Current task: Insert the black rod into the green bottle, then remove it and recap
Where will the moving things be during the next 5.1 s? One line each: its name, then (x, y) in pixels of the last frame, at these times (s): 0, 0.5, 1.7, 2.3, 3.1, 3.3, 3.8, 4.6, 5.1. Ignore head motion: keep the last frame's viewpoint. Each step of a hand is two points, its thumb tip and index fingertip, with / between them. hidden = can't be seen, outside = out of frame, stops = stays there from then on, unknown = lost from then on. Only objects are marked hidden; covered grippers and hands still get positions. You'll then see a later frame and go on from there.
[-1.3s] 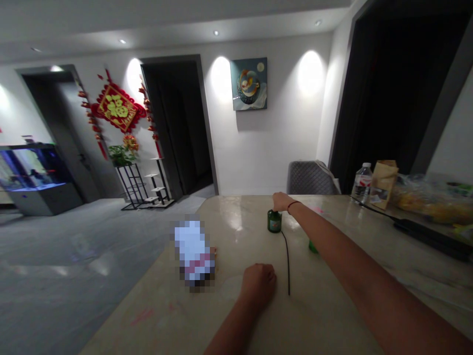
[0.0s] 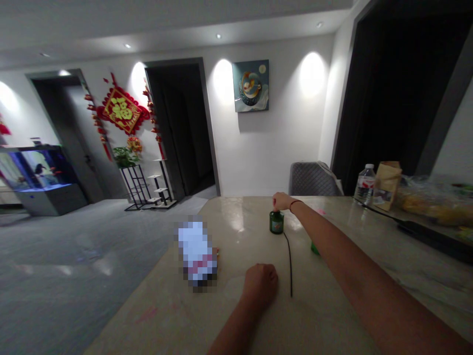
green glass bottle: (276, 224) (276, 224) (277, 221) (271, 232) (271, 233) (271, 233) (271, 235) (271, 257) (268, 256)
green bottle cap: (314, 248) (314, 248) (314, 248) (296, 229) (274, 205) (272, 205) (271, 215) (275, 237) (276, 237)
short white stick: hidden (288, 202) (301, 256) stops
left hand: (272, 272)/(271, 283) (271, 272)/(271, 282) (270, 272)/(270, 282) (267, 268)/(267, 280) (268, 269)/(268, 280) (268, 268)/(268, 279) (268, 265)/(267, 278) (277, 267)/(268, 251) (276, 267)/(265, 250)
right hand: (276, 211)/(274, 208) (292, 193)/(289, 191) (281, 226)/(284, 209) (275, 238)/(275, 221) (274, 213)/(274, 209) (268, 213)/(270, 208) (268, 224)/(268, 220) (272, 255)/(265, 246) (287, 228)/(295, 245)

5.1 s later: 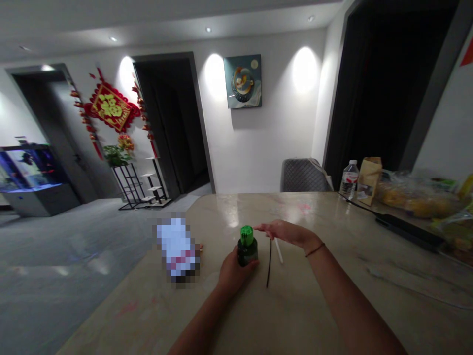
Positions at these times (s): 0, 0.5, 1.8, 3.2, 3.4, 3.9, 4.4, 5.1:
green glass bottle: (248, 252) (248, 253) (255, 227) (258, 218) stops
green bottle cap: (247, 235) (247, 235) (254, 213) (258, 205) stops
left hand: (255, 262)/(247, 247) (255, 263)/(247, 246) (245, 260)/(241, 245) (246, 256)/(245, 268) (244, 267)/(246, 276) (229, 238)/(235, 264) (243, 249)/(245, 273) (250, 249)/(244, 268)
right hand: (261, 226)/(270, 241) (262, 217)/(257, 225) (256, 243)/(252, 237) (288, 236)/(289, 233) (291, 242)/(296, 249) (292, 230)/(298, 259) (282, 231)/(294, 247) (253, 209)/(257, 204)

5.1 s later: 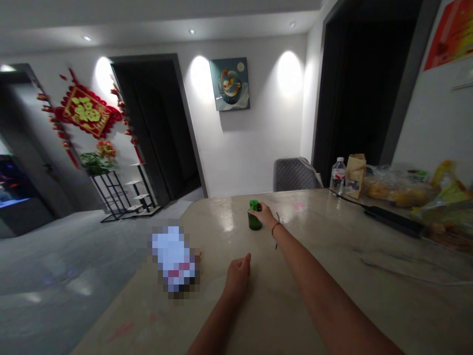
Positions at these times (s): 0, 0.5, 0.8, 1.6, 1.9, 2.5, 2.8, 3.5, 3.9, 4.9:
green glass bottle: (255, 220) (260, 234) (262, 255) (257, 264) (258, 262) stops
green bottle cap: (254, 206) (259, 217) (262, 235) (256, 249) (261, 246) (265, 243) (264, 243) (263, 244) (267, 244) (300, 230)
left hand: (251, 252)/(246, 272) (253, 253)/(248, 273) (262, 262)/(252, 254) (270, 269)/(257, 257) (270, 268)/(257, 254) (265, 265)/(251, 246) stops
right hand: (250, 211)/(254, 205) (257, 226)/(259, 218) (259, 246)/(260, 235) (248, 260)/(261, 247) (252, 246)/(262, 247) (257, 241)/(266, 239) (260, 245)/(261, 241) (268, 254)/(256, 235) (263, 255)/(258, 234) (297, 231)/(298, 226)

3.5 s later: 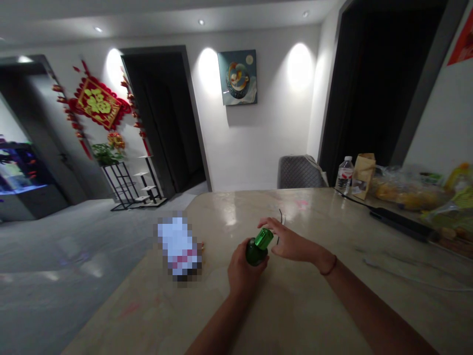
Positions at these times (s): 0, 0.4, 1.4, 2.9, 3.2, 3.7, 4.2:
green bottle cap: (264, 238) (268, 238) (301, 227) (305, 233) stops
left hand: (264, 259)/(252, 240) (265, 259)/(253, 241) (265, 259)/(252, 241) (257, 249)/(244, 237) (241, 243)/(248, 238) (238, 244)/(246, 241) (244, 247)/(246, 244)
right hand: (268, 248)/(257, 229) (263, 249)/(260, 228) (298, 228)/(299, 223) (279, 248)/(274, 237) (268, 260)/(263, 231) (260, 268)/(256, 245) (260, 266)/(257, 242)

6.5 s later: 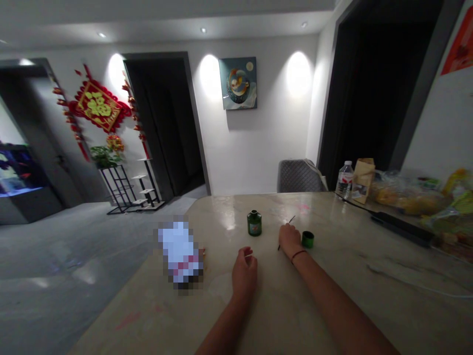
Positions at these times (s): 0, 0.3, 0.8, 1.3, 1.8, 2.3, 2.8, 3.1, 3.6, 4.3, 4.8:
thin black rod: (287, 227) (279, 233) (280, 244) (280, 244) (280, 244) (280, 244) (280, 244) (280, 244) (274, 237) (267, 230) (276, 228)
short white stick: hidden hidden (276, 233) (263, 200) (262, 204) (260, 205) (259, 208) (254, 212) (253, 215) (255, 213) hidden
left hand: (252, 258)/(251, 249) (253, 258)/(251, 250) (253, 258)/(252, 250) (254, 260)/(253, 253) (255, 262)/(257, 256) (255, 263)/(259, 262) stops
right hand: (286, 231)/(283, 232) (284, 235)/(280, 236) (277, 233)/(272, 230) (266, 204)/(265, 203) (268, 206)/(265, 202) (268, 205)/(264, 200) (262, 204)/(260, 202) (256, 208)/(255, 208) (255, 213)/(255, 215) (271, 232)/(270, 230) (274, 214)/(273, 209)

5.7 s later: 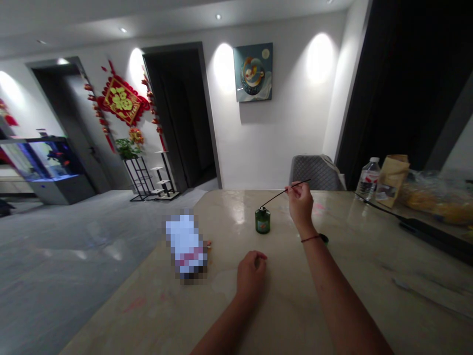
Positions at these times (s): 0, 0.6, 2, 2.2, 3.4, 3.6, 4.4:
thin black rod: (283, 192) (269, 204) (272, 201) stops
right hand: (290, 188)/(293, 186) (269, 204)/(268, 204) (265, 232)/(269, 217) (266, 234)/(269, 218) (267, 236)/(272, 222) unknown

